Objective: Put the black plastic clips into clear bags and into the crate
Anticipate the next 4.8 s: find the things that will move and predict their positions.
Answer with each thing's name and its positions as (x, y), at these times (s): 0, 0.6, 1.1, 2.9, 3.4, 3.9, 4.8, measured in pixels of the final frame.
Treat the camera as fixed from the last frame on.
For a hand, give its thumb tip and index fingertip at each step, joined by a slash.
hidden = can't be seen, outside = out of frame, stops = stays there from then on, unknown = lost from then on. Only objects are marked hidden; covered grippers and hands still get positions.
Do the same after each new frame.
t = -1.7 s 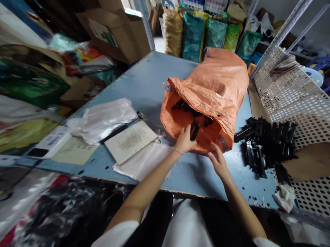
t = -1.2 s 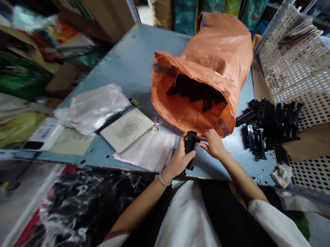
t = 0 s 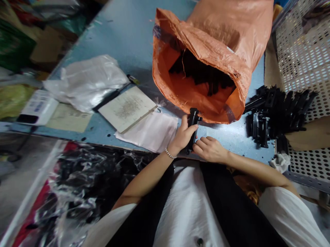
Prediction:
black plastic clip: (192, 128) (188, 137) hidden (187, 137) (187, 142) stops
black plastic clip: hidden hidden (192, 120) (209, 142) stops
black plastic clip: hidden hidden hidden hidden (190, 114) (194, 125) (186, 122)
left hand: (197, 125)/(193, 119) (188, 132)/(187, 127) (193, 115)/(191, 105) (188, 128)/(187, 118) (187, 108)/(195, 111) (203, 132)/(197, 110) (195, 120)/(189, 109)
right hand: (192, 151)/(196, 150) (209, 94)/(213, 96) (202, 125)/(201, 129) unknown

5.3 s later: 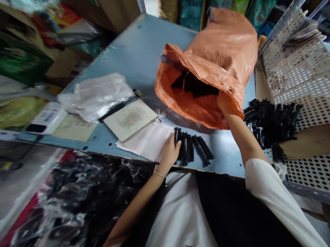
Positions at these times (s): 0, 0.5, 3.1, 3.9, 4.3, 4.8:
orange woven sack: (210, 67) (213, 73) (214, 81) stops
black plastic clip: hidden hidden hidden (176, 144) (179, 153) (172, 146)
left hand: (179, 140)/(176, 133) (187, 136)/(186, 127) (195, 133)/(195, 124) (178, 135)/(178, 132) (182, 138)/(183, 141) (170, 135)/(174, 139)

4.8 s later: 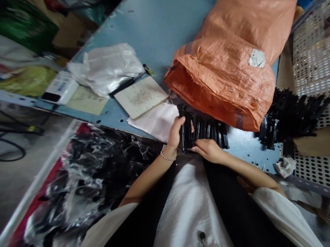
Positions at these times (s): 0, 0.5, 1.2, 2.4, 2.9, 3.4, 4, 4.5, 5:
black plastic clip: hidden hidden (199, 132) (199, 132) (199, 132) (199, 132) (199, 132) (202, 132) (191, 134)
black plastic clip: (185, 129) (198, 128) (175, 133) (72, 171) hidden hidden hidden hidden hidden
black plastic clip: hidden (186, 128) (186, 128) (188, 128) (192, 130) (167, 135) (147, 134) (81, 166) (81, 167)
clear plastic bag: hidden (168, 119) (165, 123) (70, 171) hidden hidden hidden hidden hidden
clear plastic bag: hidden hidden hidden hidden (154, 123) (158, 123) (143, 132) (80, 167) (80, 168)
left hand: (184, 116)/(187, 122) (178, 126)/(176, 123) (156, 121)/(157, 121) (96, 169)/(99, 169) (168, 129)/(169, 129) (157, 123)/(161, 121) (165, 154)/(171, 142) (121, 152)/(120, 156) (166, 124)/(165, 126)
right hand: (192, 148)/(195, 152) (198, 144)/(197, 139) (186, 136)/(177, 143) (187, 138)/(193, 127) (197, 134)/(197, 128) (183, 143)/(183, 143) (176, 149)/(173, 144) (202, 141)/(208, 140) (198, 142)/(200, 144)

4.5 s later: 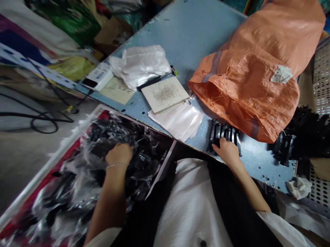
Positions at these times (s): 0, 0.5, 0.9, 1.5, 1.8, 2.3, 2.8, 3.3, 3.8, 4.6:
black plastic clip: (226, 140) (226, 140) (226, 140) (226, 140) (226, 140) (226, 140) (226, 140) (225, 138) (217, 138) (188, 123)
black plastic clip: (217, 136) (210, 135) (205, 133) (192, 128) (191, 126) (190, 126) (180, 132) hidden hidden hidden
clear plastic bag: hidden (185, 119) (185, 119) (185, 119) (187, 120) (188, 120) (179, 127) hidden hidden hidden
left hand: (137, 143)/(135, 146) (183, 123)/(182, 124) (185, 121)/(182, 123) (174, 120)/(182, 115) (188, 142)/(198, 128) (192, 148)/(198, 134) (185, 150)/(192, 143) unknown
right hand: (214, 144)/(220, 144) (214, 144)/(214, 147) (209, 144)/(210, 147) (196, 136)/(193, 140) (196, 138)/(196, 139) (196, 137)/(196, 140) (184, 144)/(185, 148) (220, 147)/(229, 138) (219, 148)/(218, 142) (194, 137)/(193, 137)

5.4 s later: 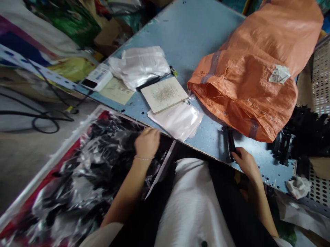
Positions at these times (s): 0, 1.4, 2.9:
black plastic clip: (229, 143) (175, 122) hidden
left hand: (160, 135)/(160, 132) (185, 147)/(192, 136) (164, 115)/(166, 114)
right hand: (231, 153)/(232, 151) (186, 141)/(185, 138) (170, 131)/(169, 121)

